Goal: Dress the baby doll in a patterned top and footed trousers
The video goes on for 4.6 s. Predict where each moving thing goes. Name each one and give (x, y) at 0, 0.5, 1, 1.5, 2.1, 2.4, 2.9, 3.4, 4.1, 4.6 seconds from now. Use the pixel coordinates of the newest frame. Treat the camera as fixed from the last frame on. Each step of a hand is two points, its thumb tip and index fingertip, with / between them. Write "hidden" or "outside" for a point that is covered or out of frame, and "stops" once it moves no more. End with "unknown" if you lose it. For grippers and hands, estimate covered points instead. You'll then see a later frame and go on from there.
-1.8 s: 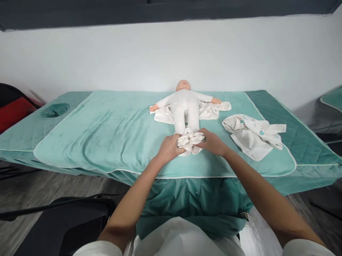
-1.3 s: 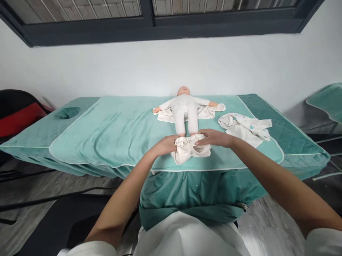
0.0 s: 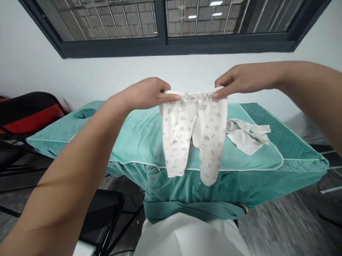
baby doll: (189, 111) (189, 111) (189, 111) (189, 113) (191, 116) (186, 112) (151, 106) (147, 108) stops
cream printed baby trousers: (194, 128) (184, 98) (181, 104) (170, 136) (169, 138) (169, 138) (169, 138) (169, 138) (174, 128) (180, 115)
cream printed baby top: (207, 117) (207, 117) (207, 117) (207, 117) (207, 117) (207, 117) (207, 117) (207, 117) (189, 115) (191, 114)
left hand: (176, 91)/(161, 94) (179, 49)/(180, 52) (181, 107)/(176, 102) (174, 118)/(171, 116) (187, 107)/(188, 112) (178, 100)/(180, 105) (144, 100)/(147, 106) (140, 106)/(137, 109) (173, 123)/(173, 122) (173, 111)/(174, 102)
right hand: (216, 67)/(228, 77) (182, 57)/(191, 60) (184, 75)/(187, 75) (187, 109)/(187, 100) (188, 100)/(197, 96) (182, 96)/(190, 95) (150, 93)/(155, 93) (162, 97)/(166, 101) (183, 107)/(183, 108) (187, 107)/(185, 105)

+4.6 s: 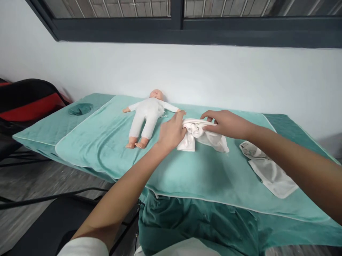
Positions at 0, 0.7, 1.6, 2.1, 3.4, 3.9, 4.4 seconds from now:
cream printed baby trousers: (191, 135) (195, 135) (190, 123) (201, 131) (44, 193) (67, 238) (56, 247)
cream printed baby top: (207, 135) (199, 130) (191, 126) (201, 131) (43, 193) (67, 237) (56, 246)
left hand: (183, 127)/(185, 115) (195, 128)/(196, 114) (185, 120)/(178, 108) (193, 144)/(194, 133) (61, 188)/(36, 194) (66, 243)/(52, 251) (68, 242)/(41, 250)
right hand: (204, 127)/(201, 122) (201, 120)/(193, 121) (195, 142)/(190, 139) (208, 124)/(199, 122) (197, 152)/(196, 146) stops

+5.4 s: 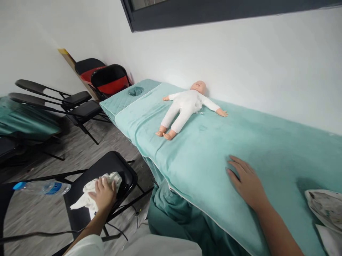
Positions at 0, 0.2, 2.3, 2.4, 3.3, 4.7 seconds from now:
cream printed baby trousers: (96, 192) (96, 195) (127, 180) (127, 180) hidden hidden
cream printed baby top: (96, 192) (96, 195) (127, 180) (127, 180) hidden hidden
white baby top with teal pattern: (326, 217) (326, 217) (326, 217) (326, 217) outside (322, 211)
left hand: (114, 183)/(107, 177) (120, 182)/(116, 176) unknown

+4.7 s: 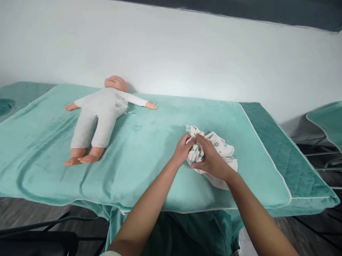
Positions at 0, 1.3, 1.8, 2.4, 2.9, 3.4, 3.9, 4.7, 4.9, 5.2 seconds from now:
white baby top with teal pattern: (218, 156) (212, 162) (212, 162) (214, 163) (195, 152) (202, 131) (196, 143) (182, 145) stops
left hand: (196, 138)/(193, 142) (190, 134)/(189, 138) (190, 136)/(189, 139) (198, 140)/(196, 139) (217, 132)/(217, 132) (165, 112)/(170, 108) (161, 130)/(160, 128) (169, 131)/(170, 127) (169, 129)/(168, 120) (170, 126)/(164, 116)

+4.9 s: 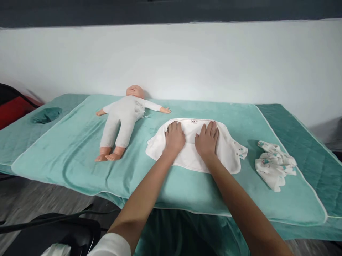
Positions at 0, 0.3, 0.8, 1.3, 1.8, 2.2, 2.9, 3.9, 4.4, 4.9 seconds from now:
white baby top with teal pattern: (193, 145) (194, 145) (194, 136) stops
left hand: (182, 131)/(180, 123) (182, 129)/(177, 119) (183, 123)/(178, 114) (183, 119)/(176, 114) (183, 137)/(178, 130) (166, 148)/(168, 141) (148, 125)/(148, 126) (174, 146)/(174, 148) (201, 138)/(200, 131) (211, 127)/(211, 122)
right hand: (199, 134)/(205, 125) (198, 133)/(204, 124) (197, 123)/(205, 116) (196, 121)/(202, 116) (191, 134)/(194, 126) (192, 156)/(196, 144) (173, 128)/(176, 121) (193, 131)/(195, 126) (231, 127)/(237, 130) (240, 116)/(243, 113)

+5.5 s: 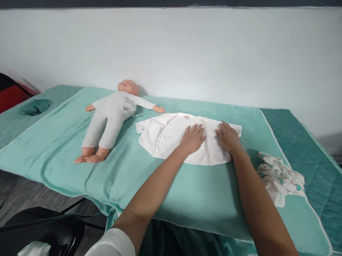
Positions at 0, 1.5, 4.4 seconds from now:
baby doll: (114, 109) (114, 109) (188, 128)
left hand: (204, 137)/(205, 130) (163, 138)/(162, 128) (173, 126)/(176, 133)
right hand: (217, 131)/(219, 125) (204, 136)/(204, 127) (187, 104)/(197, 97)

